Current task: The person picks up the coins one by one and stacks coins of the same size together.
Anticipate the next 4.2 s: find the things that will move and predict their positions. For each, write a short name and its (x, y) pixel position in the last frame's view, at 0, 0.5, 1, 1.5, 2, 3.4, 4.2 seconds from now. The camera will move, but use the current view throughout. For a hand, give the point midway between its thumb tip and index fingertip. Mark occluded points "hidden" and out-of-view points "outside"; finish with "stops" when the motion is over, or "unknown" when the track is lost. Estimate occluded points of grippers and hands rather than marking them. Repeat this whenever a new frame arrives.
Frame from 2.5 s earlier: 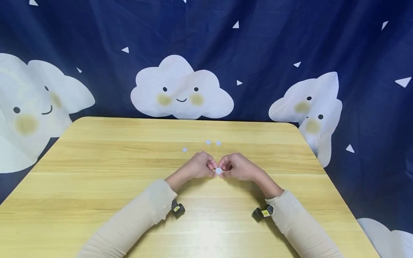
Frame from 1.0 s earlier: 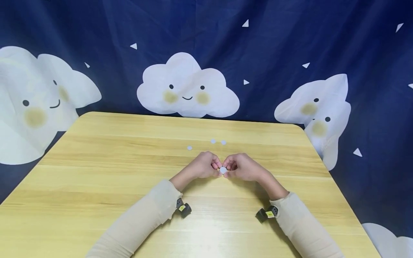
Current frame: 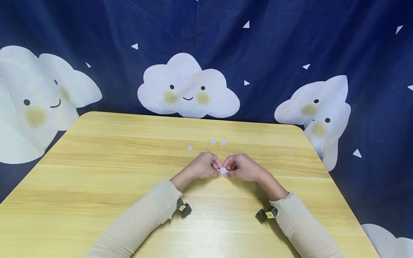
medium silver coin: (223, 143) (223, 143) (223, 143) (223, 143) (223, 143) (232, 155) (236, 165)
right hand: (223, 174) (224, 174) (226, 170) (225, 150) (223, 144) (231, 156) (236, 167)

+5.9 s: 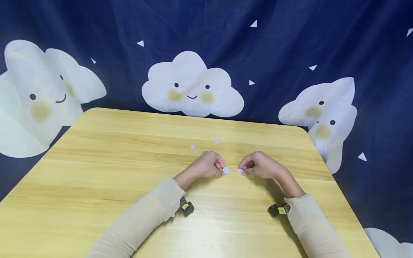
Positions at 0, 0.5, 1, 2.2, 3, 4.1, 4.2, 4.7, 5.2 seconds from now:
medium silver coin: (216, 140) (216, 140) (216, 140) (218, 141) (218, 141) (226, 152) (229, 155) (235, 160) (237, 164)
left hand: (222, 174) (222, 172) (216, 150) (217, 142) (217, 142) (224, 152) (226, 153) (232, 159) (235, 163)

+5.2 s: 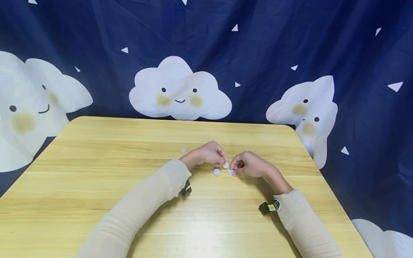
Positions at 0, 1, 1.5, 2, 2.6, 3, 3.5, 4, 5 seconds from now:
medium silver coin: (226, 165) (229, 170) (228, 170) (229, 170) stops

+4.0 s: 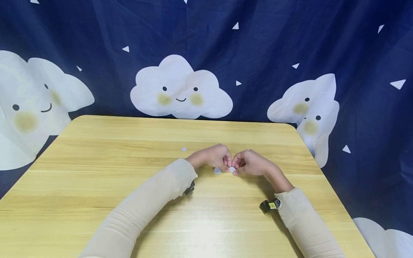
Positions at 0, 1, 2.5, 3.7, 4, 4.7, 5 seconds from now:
small silver coin: (184, 149) (184, 149) hidden (183, 149) (184, 152) (190, 159) (193, 164)
left hand: (228, 170) (228, 170) (205, 155) (183, 150) (182, 153) (188, 161) (192, 165)

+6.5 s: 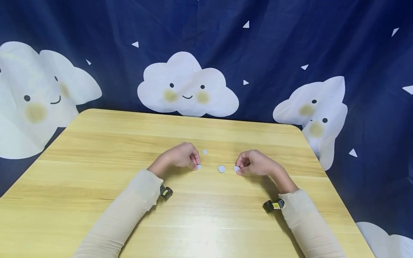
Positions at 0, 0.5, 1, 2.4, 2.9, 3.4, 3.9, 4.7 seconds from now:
right hand: (237, 172) (237, 172) (237, 172) (219, 160) (208, 154) stops

